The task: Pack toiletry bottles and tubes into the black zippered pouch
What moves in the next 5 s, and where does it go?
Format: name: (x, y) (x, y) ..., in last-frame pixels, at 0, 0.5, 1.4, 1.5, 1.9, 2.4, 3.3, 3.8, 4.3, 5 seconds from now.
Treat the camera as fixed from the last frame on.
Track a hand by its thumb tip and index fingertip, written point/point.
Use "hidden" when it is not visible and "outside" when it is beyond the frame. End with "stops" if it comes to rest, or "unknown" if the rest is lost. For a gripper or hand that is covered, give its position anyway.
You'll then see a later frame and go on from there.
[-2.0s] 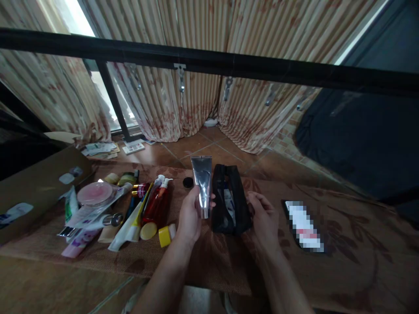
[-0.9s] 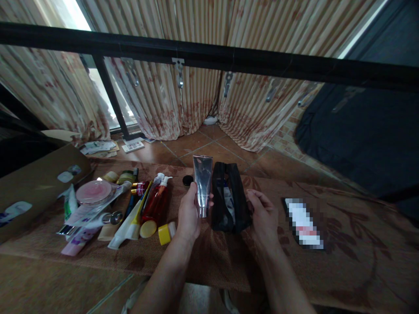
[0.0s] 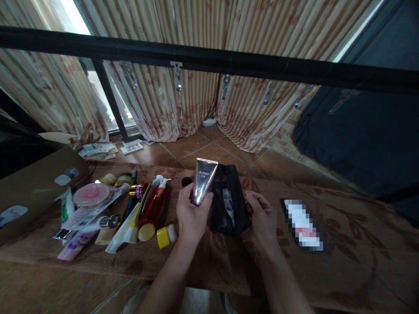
shiny silver cosmetic tube: (204, 181) (207, 182) (198, 189) (197, 189) (200, 201) (204, 206) (202, 206) (199, 198) (196, 197) (192, 197)
left hand: (209, 194)/(200, 185) (207, 195)/(202, 191) (206, 191)/(203, 190) (206, 192)/(202, 190) (207, 188)/(202, 187) (210, 190)/(209, 193) (204, 191)/(204, 191) (206, 200)/(202, 196) (205, 199)/(200, 185) (185, 197)/(183, 174)

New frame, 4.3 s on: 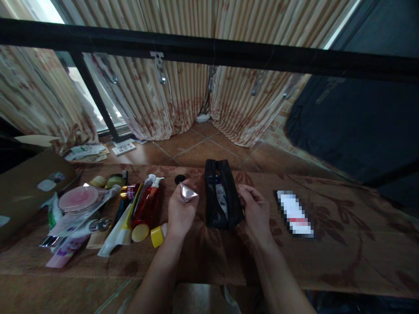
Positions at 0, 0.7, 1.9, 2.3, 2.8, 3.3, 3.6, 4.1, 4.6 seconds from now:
left hand: (198, 196)/(192, 182) (176, 196)/(174, 172) (193, 210)/(196, 197) (192, 206)/(193, 189) (196, 194)/(196, 182) (196, 197)/(191, 180) (199, 203)/(198, 191) (205, 201)/(195, 201) (205, 202)/(194, 206)

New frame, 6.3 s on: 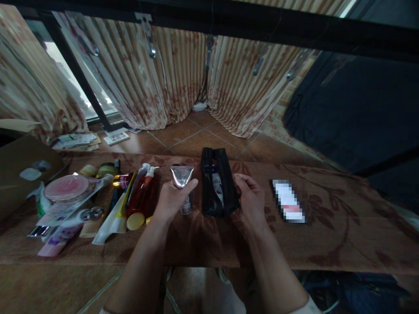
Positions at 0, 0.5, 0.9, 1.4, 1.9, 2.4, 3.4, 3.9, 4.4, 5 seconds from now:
shiny silver cosmetic tube: (183, 183) (185, 197) (183, 196) (186, 185) (190, 182) (187, 176) (185, 174) (185, 171) (184, 177) (183, 176)
left hand: (197, 181)/(190, 189) (193, 177)/(192, 179) (192, 178)/(188, 180) (191, 177)/(190, 170) (195, 191)/(194, 189) (199, 189)/(199, 192) (201, 191)/(198, 184) (194, 190)/(193, 183) (181, 178)/(187, 177) (175, 170)/(183, 172)

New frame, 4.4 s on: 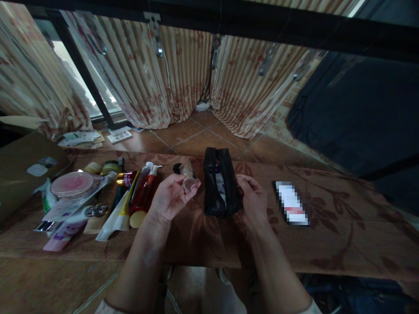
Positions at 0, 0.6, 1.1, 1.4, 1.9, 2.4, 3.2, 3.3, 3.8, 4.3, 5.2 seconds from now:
left hand: (184, 177)/(190, 176) (179, 169)/(187, 171) stops

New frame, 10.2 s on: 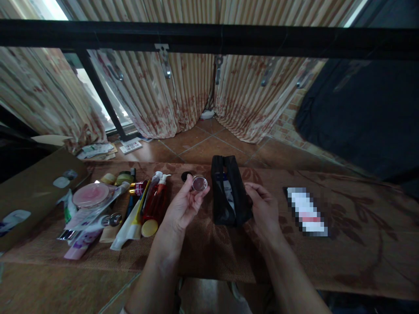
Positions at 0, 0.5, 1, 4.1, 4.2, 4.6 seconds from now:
left hand: (191, 177)/(198, 181) (191, 177)/(198, 181) (198, 184)/(201, 186) unknown
right hand: (246, 185)/(244, 186) (247, 188)/(246, 187) (251, 195)/(247, 196) unknown

